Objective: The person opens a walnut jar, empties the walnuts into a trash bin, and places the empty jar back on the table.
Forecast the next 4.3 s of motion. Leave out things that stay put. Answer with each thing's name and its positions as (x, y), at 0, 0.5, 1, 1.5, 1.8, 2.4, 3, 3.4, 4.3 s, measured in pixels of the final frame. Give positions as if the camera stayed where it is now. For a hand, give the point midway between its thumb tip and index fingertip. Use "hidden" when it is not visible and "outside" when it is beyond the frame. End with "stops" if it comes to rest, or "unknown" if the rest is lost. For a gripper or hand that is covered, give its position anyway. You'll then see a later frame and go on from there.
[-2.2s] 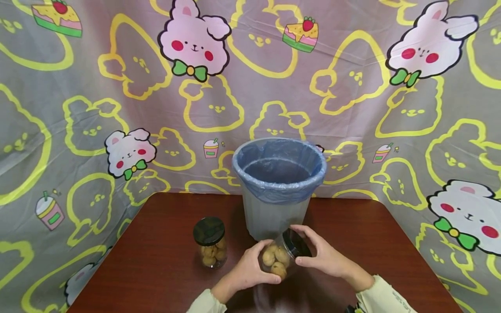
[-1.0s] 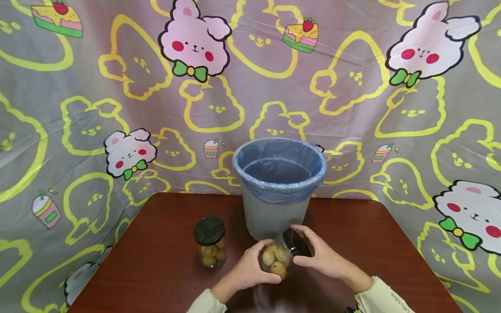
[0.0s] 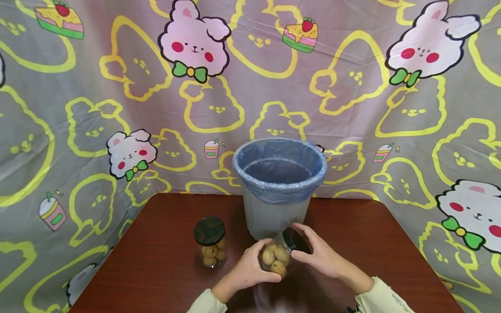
black round jar lid: (295, 242) (297, 243) (298, 244) (299, 244) (300, 243) (309, 237) (320, 236) (326, 238) (335, 244)
left hand: (278, 259) (279, 260) (279, 260) (279, 260) (278, 260) (274, 259) (269, 257) stops
right hand: (293, 238) (293, 240) (294, 241) (296, 241) (296, 241) (305, 235) (316, 236) (324, 237) (333, 245)

